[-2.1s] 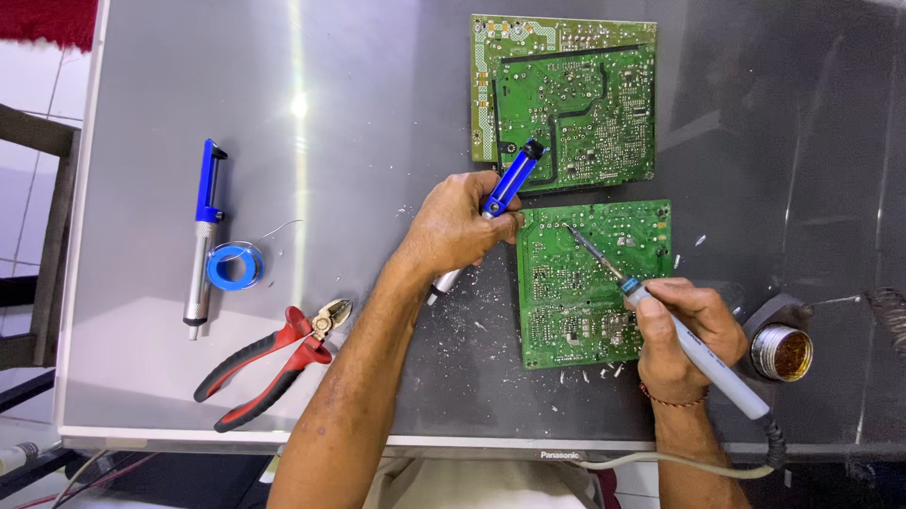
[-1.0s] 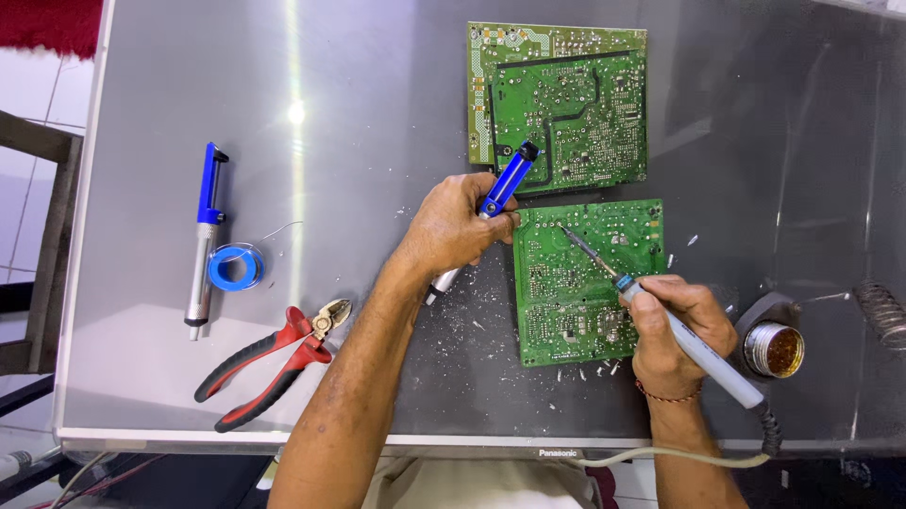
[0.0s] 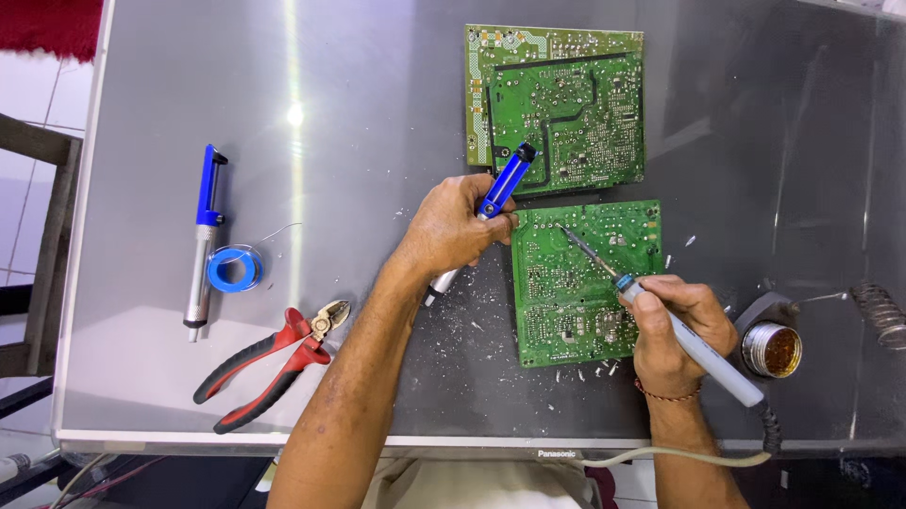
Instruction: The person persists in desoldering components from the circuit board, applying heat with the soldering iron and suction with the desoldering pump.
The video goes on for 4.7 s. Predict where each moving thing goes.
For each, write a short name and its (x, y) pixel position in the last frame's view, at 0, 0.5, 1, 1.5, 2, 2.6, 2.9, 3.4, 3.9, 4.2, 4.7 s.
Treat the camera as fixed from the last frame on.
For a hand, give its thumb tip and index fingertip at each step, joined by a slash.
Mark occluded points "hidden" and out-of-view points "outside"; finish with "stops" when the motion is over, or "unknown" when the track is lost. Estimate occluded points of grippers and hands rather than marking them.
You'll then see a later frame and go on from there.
soldering iron with grey-blue handle: (672, 325) (671, 325) (670, 326) (664, 323) (669, 323) (768, 304) (847, 290) (826, 297) (739, 309) (733, 306) (727, 307)
right hand: (644, 296)/(650, 295) (638, 297)/(647, 295) (636, 297)/(645, 294) (630, 293)/(639, 293) (638, 294)/(644, 291) (754, 284)/(740, 286) (842, 275)/(828, 270) (785, 266)/(787, 263) (708, 283)/(704, 265) (700, 279)/(696, 265) (692, 280)/(689, 265)

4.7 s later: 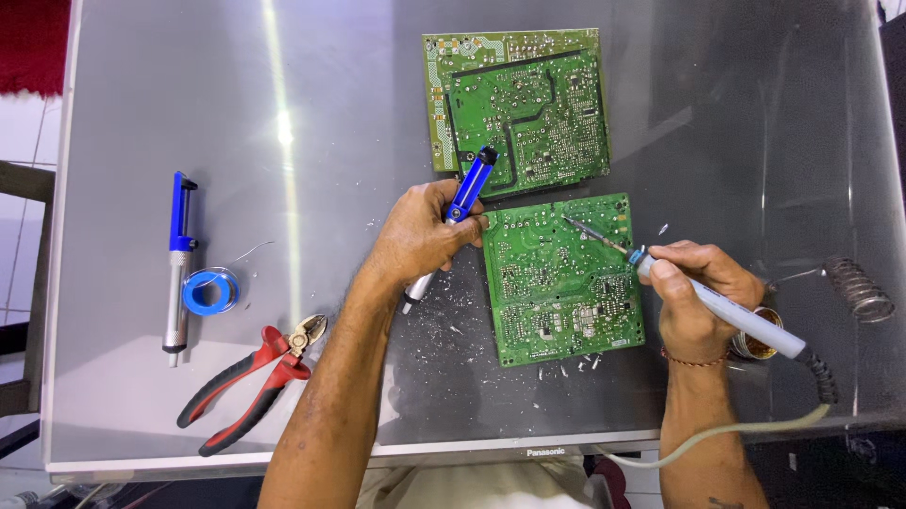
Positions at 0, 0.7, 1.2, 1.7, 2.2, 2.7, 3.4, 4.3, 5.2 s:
soldering iron with grey-blue handle: (697, 291) (696, 294) (695, 294) (689, 293) (683, 285) (689, 281) (712, 221) (694, 194) (708, 203)
right hand: (661, 267)/(658, 252) (662, 265)/(658, 256) (659, 268)/(656, 256) (654, 266)/(651, 253) (652, 263)/(650, 247) (646, 249)/(646, 239) (654, 209)/(650, 203) (634, 187)/(635, 200) (654, 187)/(653, 197)

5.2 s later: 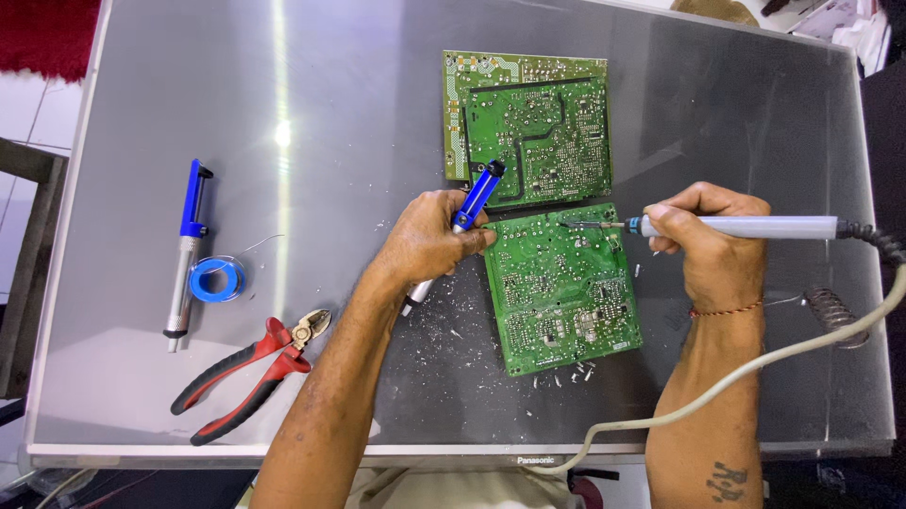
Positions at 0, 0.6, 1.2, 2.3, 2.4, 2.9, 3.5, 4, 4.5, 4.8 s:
soldering iron with grey-blue handle: (704, 226) (680, 218) (678, 203) (684, 206) (682, 208) (676, 199) (673, 209) (664, 213) (656, 230) (662, 231)
blue and silver desoldering pump: (457, 232) (457, 233) (456, 233) (457, 233) (456, 232) (453, 233) (455, 231) (433, 217) (404, 168) (410, 148)
left hand: (493, 237)/(477, 230) (492, 240)/(480, 236) (490, 238)/(476, 230) (488, 242)/(475, 233) (489, 241)/(475, 233) (492, 238)/(473, 233) (487, 238)/(467, 235) (481, 214)/(445, 218) (371, 82)/(433, 172) (391, 98)/(429, 72)
right hand: (654, 208)/(652, 217) (629, 204)/(631, 222) (623, 195)/(625, 212) (626, 194)/(629, 221) (625, 197)/(627, 222) (620, 193)/(630, 220) (618, 203)/(625, 216) (611, 205)/(623, 225) (609, 217)/(611, 230) (613, 218)/(615, 230)

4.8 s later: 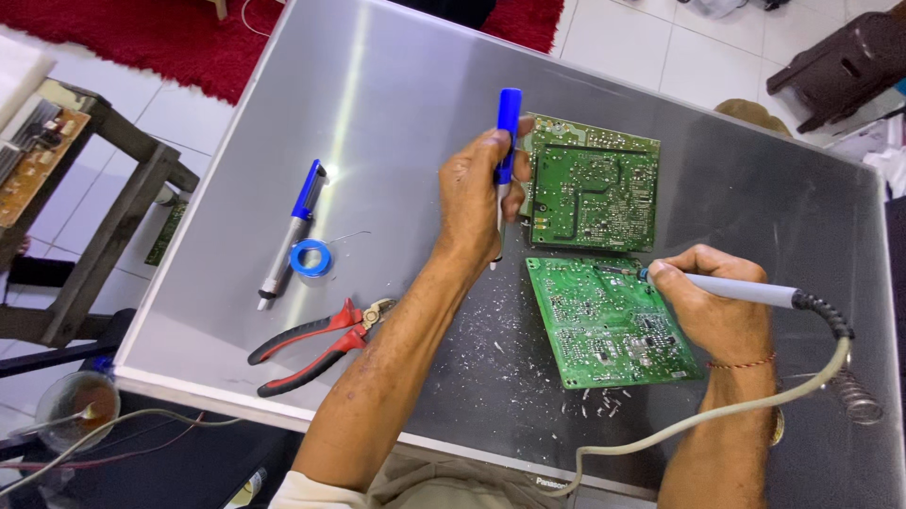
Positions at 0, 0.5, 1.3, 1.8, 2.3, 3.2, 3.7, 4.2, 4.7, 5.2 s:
soldering iron with grey-blue handle: (699, 284) (711, 288) (715, 319) (717, 317) (719, 318) (723, 321) (721, 321) (739, 330) (733, 328) (731, 327)
blue and silver desoldering pump: (504, 175) (539, 175) (573, 184) (569, 186) (571, 186) (575, 190) (575, 195) (528, 225) (522, 247) (523, 252)
left hand: (501, 135)/(531, 122) (552, 154)/(552, 155) (603, 180)/(581, 163) (596, 183)/(575, 169) (600, 185)/(576, 173) (606, 189)/(581, 177) (605, 192)/(578, 187) (564, 219)/(536, 214) (557, 257)/(530, 236) (551, 258)/(530, 241)
right hand: (656, 266)/(656, 277) (666, 267)/(665, 280) (681, 297)/(675, 290) (685, 297)/(679, 289) (689, 298)/(689, 295) (692, 300)/(693, 297) (693, 299)/(691, 298) (710, 308)/(717, 314) (702, 307)/(705, 308) (700, 307)/(701, 308)

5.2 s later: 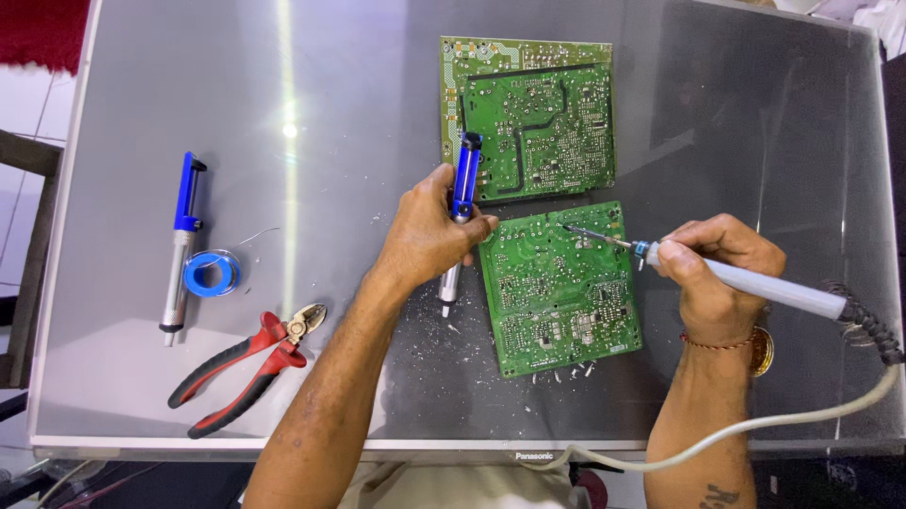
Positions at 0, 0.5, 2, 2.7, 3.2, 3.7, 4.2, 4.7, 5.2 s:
soldering iron with grey-blue handle: (705, 269) (701, 268) (695, 290) (676, 291) (673, 294) (672, 318) (698, 336) (676, 293) (666, 296)
blue and silver desoldering pump: (460, 219) (462, 220) (456, 222) (456, 224) (457, 223) (459, 227) (423, 204) (396, 190) (425, 159)
bright green circuit board: (559, 288) (560, 289) (558, 292) (559, 293) (557, 292) (558, 293) (527, 272) (513, 262) (513, 262)
left hand: (494, 221)/(466, 206) (492, 222)/(484, 198) (485, 224)/(469, 205) (485, 227)/(464, 211) (485, 226)/(467, 209) (490, 230)/(470, 213) (455, 207)/(435, 189) (437, 169)/(398, 180) (448, 144)/(434, 129)
right hand: (669, 250)/(671, 250) (661, 246)/(665, 245) (658, 263)/(660, 255) (631, 260)/(638, 259) (623, 264)/(630, 266) (635, 288)/(641, 287) (670, 309)/(677, 308) (637, 267)/(642, 272) (638, 274)/(639, 271)

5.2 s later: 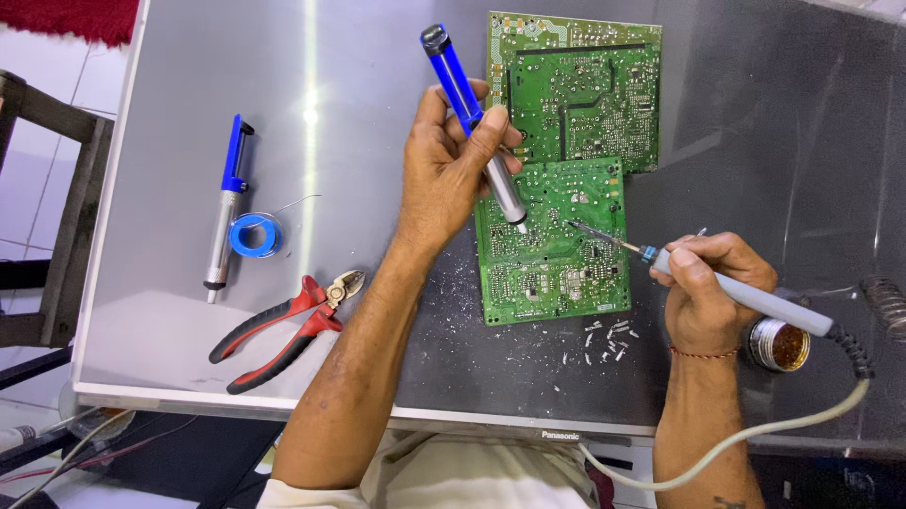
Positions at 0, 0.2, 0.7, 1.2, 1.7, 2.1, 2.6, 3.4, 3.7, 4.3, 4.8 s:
soldering iron with grey-blue handle: (708, 280) (701, 279) (692, 276) (692, 277) (693, 281) (695, 281) (694, 279) (691, 279) (689, 278) (692, 264) (691, 274)
blue and silver desoldering pump: (476, 127) (481, 126) (481, 127) (487, 129) stops
left hand: (501, 112)/(486, 97) (500, 117)/(486, 101) (498, 116)/(488, 103) (511, 123)/(498, 109) (517, 127)/(500, 113) (519, 127)/(500, 119) stops
right hand: (679, 257)/(680, 255) (672, 257)/(671, 256) stops

